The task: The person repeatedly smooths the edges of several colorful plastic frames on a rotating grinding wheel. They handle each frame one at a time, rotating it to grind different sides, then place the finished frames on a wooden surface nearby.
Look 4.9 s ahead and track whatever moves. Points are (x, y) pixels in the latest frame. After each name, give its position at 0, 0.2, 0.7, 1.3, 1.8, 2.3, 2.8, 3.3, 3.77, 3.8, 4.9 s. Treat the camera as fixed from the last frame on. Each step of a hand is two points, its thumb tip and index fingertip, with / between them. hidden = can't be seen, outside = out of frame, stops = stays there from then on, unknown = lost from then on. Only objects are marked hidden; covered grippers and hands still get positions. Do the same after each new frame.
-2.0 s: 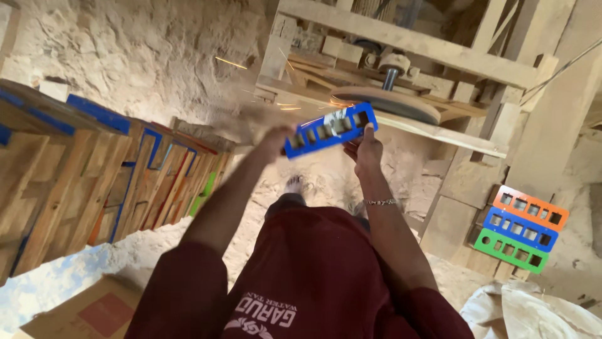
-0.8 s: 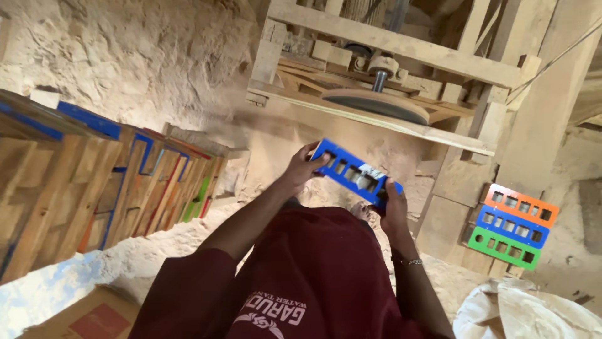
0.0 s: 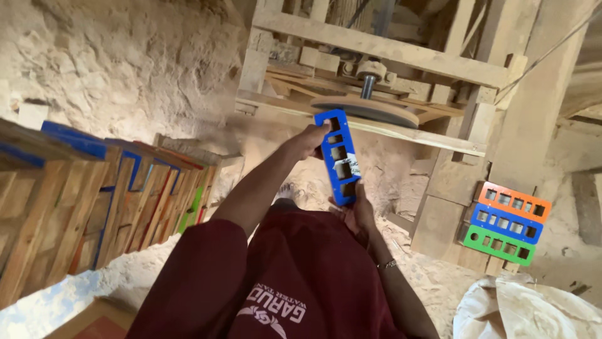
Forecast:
dark blue frame with white patch: (339, 157) (365, 147) (344, 176) (334, 176) (321, 151) (334, 154) (451, 219) (475, 217) (587, 265) (594, 269) outside
left hand: (330, 124)/(339, 135) (337, 122)/(344, 129) (339, 143)/(341, 142) (293, 185)/(295, 185) (293, 167)/(298, 170) (293, 156)/(288, 143) (355, 212)/(348, 202) (363, 211)/(359, 200) (398, 210)/(401, 213) (403, 212)/(406, 213) (376, 236)/(372, 225)
right hand: (368, 182)/(350, 185) (401, 154)/(387, 167) (359, 199)/(358, 192) (363, 145)/(352, 145) (352, 126)/(360, 137) (374, 153)/(363, 152) (454, 210)/(443, 197) (462, 214)/(447, 205) (519, 277)/(504, 252) (523, 282)/(506, 256) (523, 254)/(530, 247)

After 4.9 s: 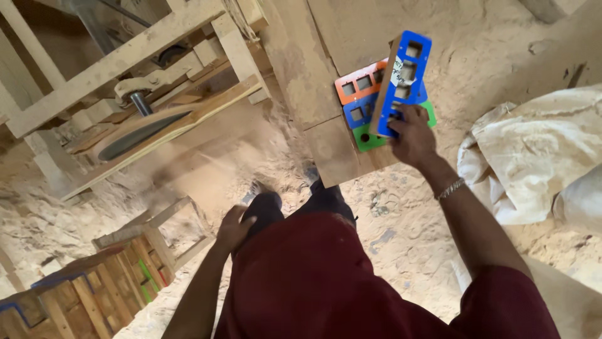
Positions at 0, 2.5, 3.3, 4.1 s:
dark blue frame with white patch: (403, 85) (340, 116) stops
light blue frame: hidden outside (147, 204) (141, 165)
left hand: (254, 218)/(248, 209) outside (139, 216)/(145, 219) (143, 172)/(147, 174)
right hand: (389, 138)/(389, 127) (181, 252)/(167, 230) (168, 190)/(167, 188) (158, 151)/(162, 169)

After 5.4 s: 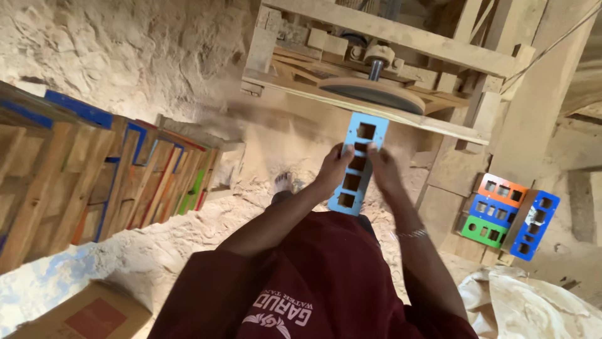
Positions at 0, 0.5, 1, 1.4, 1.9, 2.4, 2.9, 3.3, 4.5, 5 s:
light blue frame: (357, 164) (338, 139) (378, 149) (403, 156) (345, 121) (337, 114) (406, 132) (424, 160) (389, 160) (407, 189)
left hand: (352, 150)/(355, 148) (336, 123)/(337, 135) (376, 130)/(370, 140) (400, 139)/(392, 141) (319, 120)/(318, 119) (313, 113)/(314, 112) (380, 132)/(375, 128) (388, 161)/(388, 162) (385, 140)/(384, 149) (402, 157)/(402, 153)
right hand: (375, 143)/(368, 148) (357, 123)/(338, 134) (399, 130)/(378, 139) (417, 141)/(402, 150) (389, 137)/(374, 145) (381, 121)/(367, 134) (455, 142)/(437, 154) (472, 160)/(470, 161) (413, 138)/(389, 151) (418, 163)/(409, 169)

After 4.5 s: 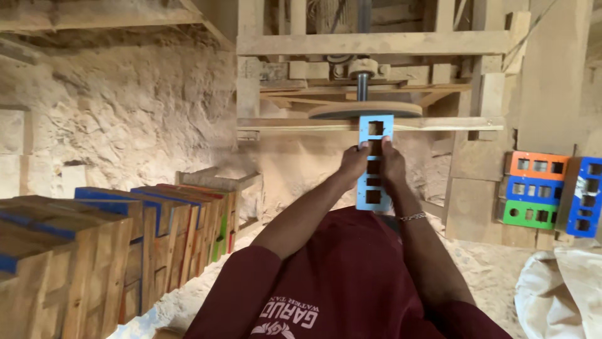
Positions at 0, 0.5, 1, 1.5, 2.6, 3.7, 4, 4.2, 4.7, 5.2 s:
light blue frame: (375, 162) (399, 188) (364, 141) (351, 153) (378, 137) (330, 159) (335, 156) (325, 151) (322, 149) (316, 151)
left hand: (368, 142)/(371, 150) (387, 157)/(388, 152) (324, 137)/(333, 135) (321, 123)/(333, 129) (335, 131)/(347, 133) (309, 183)/(314, 183) (314, 178)/(319, 178) (299, 166)/(293, 168) (296, 160)/(299, 166) (286, 153)/(282, 150)
right hand: (390, 137)/(372, 154) (401, 161)/(397, 167) (409, 147)/(392, 150) (389, 173)/(369, 175) (415, 141)/(410, 147) (353, 133)/(346, 139) (351, 125)/(346, 138) (352, 126)/(343, 139) (349, 123)/(345, 136) (356, 157)/(351, 154)

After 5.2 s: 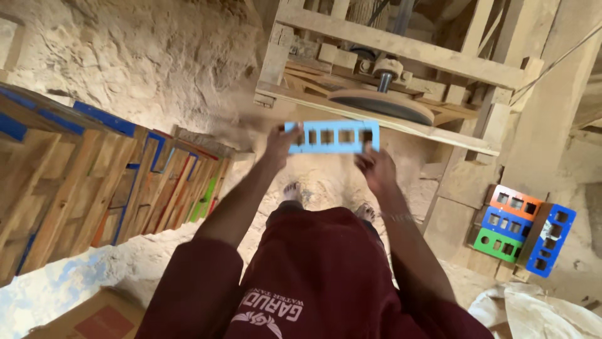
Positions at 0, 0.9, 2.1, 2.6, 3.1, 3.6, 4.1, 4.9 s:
light blue frame: (332, 137) (381, 134) (384, 135) (372, 150) (364, 173) (342, 159) (348, 151) (339, 157)
left hand: (302, 132)/(298, 128) (350, 115)/(359, 119) (357, 125)/(360, 126) (364, 121)/(366, 123) (359, 181)/(362, 155) (304, 179)/(309, 182) (315, 170)/(326, 174) (301, 179)/(295, 161)
right hand: (371, 151)/(366, 147) (407, 144)/(405, 151) (419, 139)/(423, 145) (391, 179)/(388, 176) (364, 187)/(372, 163) (374, 142)/(369, 140) (376, 121)/(380, 135) (381, 158)/(375, 150)

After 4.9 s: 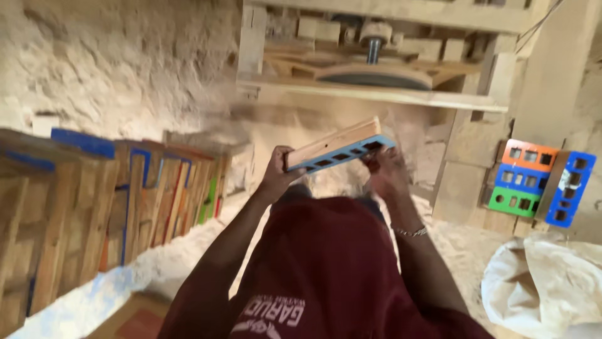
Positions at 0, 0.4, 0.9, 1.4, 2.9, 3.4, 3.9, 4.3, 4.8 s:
light blue frame: (339, 148) (365, 152) (586, 194) outside outside (591, 190) (564, 183) (542, 177) (542, 177)
red frame: hidden hidden hidden hidden hidden hidden hidden (300, 143) (351, 148)
left hand: (302, 173)/(294, 155) (327, 177)/(322, 156) (427, 191)/(455, 194) (485, 201)/(509, 196) (392, 218)/(385, 200) unknown
right hand: (382, 146)/(375, 138) (409, 150)/(402, 141) (541, 224)/(516, 193) outside/(585, 230) (526, 220)/(544, 213) (456, 192)/(463, 183) (403, 187)/(404, 175) (360, 199)/(344, 175) (399, 156)/(389, 161)

